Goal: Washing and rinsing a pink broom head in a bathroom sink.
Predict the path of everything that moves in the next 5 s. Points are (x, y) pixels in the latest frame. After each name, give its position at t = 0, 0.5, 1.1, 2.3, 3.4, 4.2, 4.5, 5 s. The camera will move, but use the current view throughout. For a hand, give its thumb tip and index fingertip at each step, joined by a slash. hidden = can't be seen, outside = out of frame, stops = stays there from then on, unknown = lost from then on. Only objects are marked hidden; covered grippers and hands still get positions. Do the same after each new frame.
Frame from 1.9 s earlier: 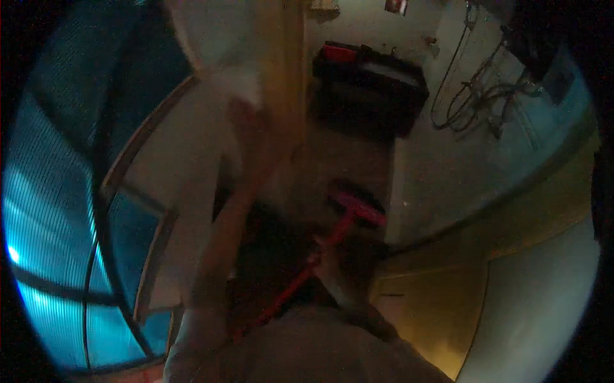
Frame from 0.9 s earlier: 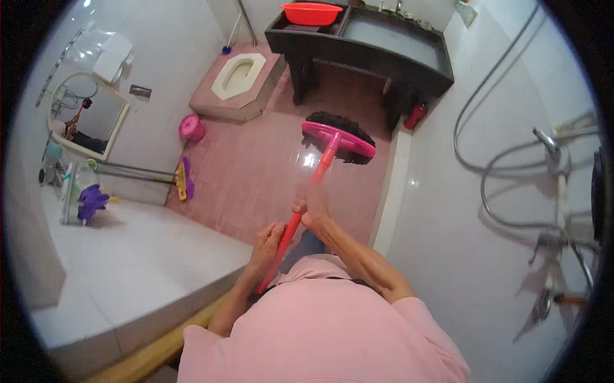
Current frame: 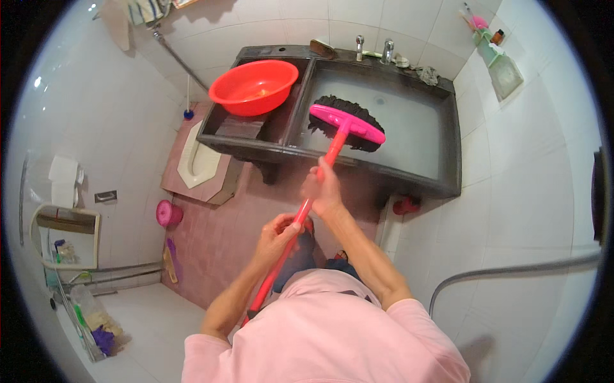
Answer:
pink broom with black bristles and red handle: (342, 131) (351, 141) (345, 133) (343, 139) (347, 148) (349, 159) stops
left hand: (296, 223)/(300, 218) (321, 139)/(319, 142) (337, 111)/(340, 125) (335, 123)/(334, 136) (345, 111)/(341, 125) (352, 118)/(349, 132) (360, 125)/(354, 138) (360, 121)/(357, 129)
right hand: (321, 159)/(317, 170) (344, 150)/(331, 155) (331, 145)/(320, 152) (334, 146)/(324, 154) (366, 134)/(366, 137) (371, 129)/(369, 144) (359, 127)/(359, 136) (376, 133)/(360, 145)

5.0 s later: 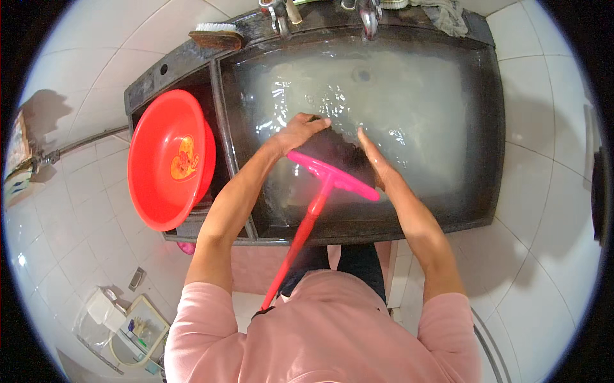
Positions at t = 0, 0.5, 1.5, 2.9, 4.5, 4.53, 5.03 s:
pink broom with black bristles and red handle: (328, 183) (329, 181) (335, 181) (333, 176) (343, 181) (342, 181) (335, 181)
left hand: (329, 121)/(329, 130) (334, 132)/(335, 125) (334, 145)/(334, 125) (305, 117)/(323, 124) (302, 131)/(333, 131) (295, 129)/(331, 129) (304, 125)/(325, 121)
right hand: (359, 126)/(340, 145) (334, 131)/(330, 130) (350, 129)/(354, 135) (371, 143)/(348, 158) (354, 133)/(357, 143) (353, 134)/(355, 141) (322, 162)/(320, 151)

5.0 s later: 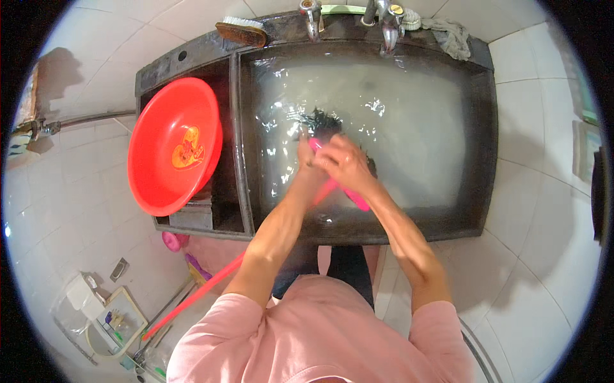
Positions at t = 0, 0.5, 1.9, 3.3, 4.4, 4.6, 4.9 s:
pink broom with black bristles and red handle: (332, 184) (331, 193) (320, 165) (348, 188) (352, 190) (346, 183) (338, 178)
left hand: (306, 127)/(327, 126) (329, 157)/(338, 145) (295, 125)/(309, 122) (319, 138)/(338, 136) (324, 138)/(342, 140) (317, 140)/(327, 142) (308, 146)/(333, 146)
right hand: (322, 162)/(321, 152) (312, 167)/(307, 155) (362, 141)/(354, 151) (357, 129)/(358, 127) (348, 134)/(345, 134) (366, 161)/(365, 158) (364, 134)/(361, 145)

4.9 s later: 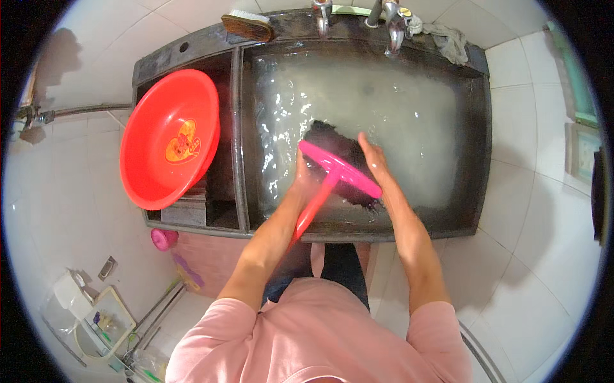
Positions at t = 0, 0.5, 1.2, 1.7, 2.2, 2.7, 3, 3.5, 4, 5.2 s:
pink broom with black bristles and red handle: (334, 176) (338, 178) (337, 178) (337, 170) (342, 183) (337, 189) (314, 207) (299, 213) (303, 226) (319, 222)
left hand: (305, 144)/(329, 145) (305, 139)/(327, 139) (310, 146)/(341, 156) (310, 151)/(325, 150) (322, 130)/(333, 136) (311, 134)/(312, 172) (300, 134)/(304, 150) (282, 161)/(286, 160) (276, 169)/(282, 164) (318, 223)/(318, 180)
right hand: (361, 133)/(356, 145) (315, 126)/(319, 130) (357, 144)/(360, 151) (371, 150)/(353, 166) (351, 143)/(349, 133) (347, 149)/(342, 147) (315, 173)/(311, 161) (373, 177)/(376, 199) (380, 192)/(328, 170) (316, 201)/(324, 181)

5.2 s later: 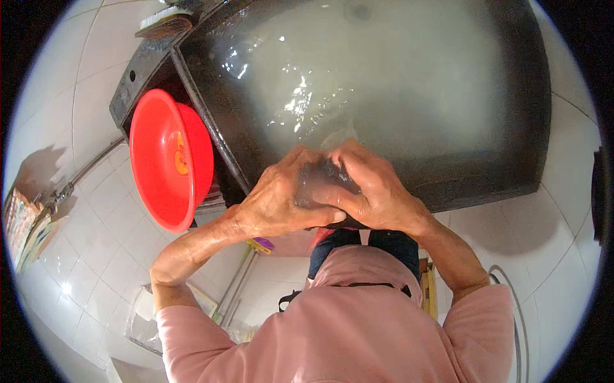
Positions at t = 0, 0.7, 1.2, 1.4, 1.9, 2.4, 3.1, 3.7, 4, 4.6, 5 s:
pink broom with black bristles and red handle: (333, 216) (335, 206) (337, 206) (336, 214) (331, 219) (331, 230) (332, 216) (331, 215) (332, 224) (333, 237) (335, 238)
left hand: (334, 214)/(327, 158) (343, 174)/(328, 142) (289, 137)/(323, 159) (304, 175)/(319, 148) (332, 187)/(328, 144) (334, 181)/(324, 170) (325, 151)/(322, 147) (328, 190)/(327, 152) (330, 205)/(325, 168) (320, 224)/(315, 194) (321, 224)/(320, 198)
right hand: (321, 195)/(331, 161) (330, 142)/(330, 143) (338, 141)/(347, 151) (337, 155)/(342, 156) (351, 165)/(348, 134) (314, 228)/(340, 166) (317, 179)/(330, 160) (337, 171)/(339, 151) (348, 197)/(344, 147) (321, 206)/(334, 193) (326, 202)/(333, 192)

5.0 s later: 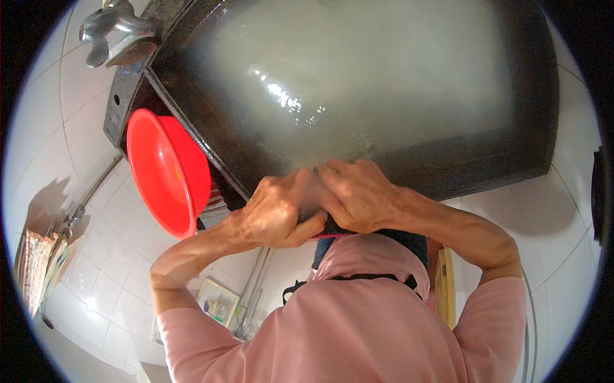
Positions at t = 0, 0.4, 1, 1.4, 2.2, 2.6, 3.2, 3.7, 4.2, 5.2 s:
pink broom with black bristles and red handle: (331, 228) (334, 222) (334, 212) (337, 223) (337, 206) (338, 205) (336, 205) (322, 173) (331, 178) (423, 302)
left hand: (315, 215)/(312, 189) (322, 197)/(316, 176) (336, 204)/(320, 137) (340, 200)/(329, 168) (333, 153)/(329, 149) (346, 170)/(344, 139) (334, 154)/(332, 150) (292, 136)/(284, 135) (334, 203)/(323, 197) (401, 302)/(400, 299)
right hand: (318, 193)/(326, 181) (325, 176)/(332, 170) (340, 189)/(336, 155) (324, 190)/(336, 169) (340, 142)/(343, 150) (340, 142)/(337, 145) (338, 141)/(335, 145) (332, 122)/(333, 121) (355, 136)/(355, 124) (434, 308)/(436, 299)

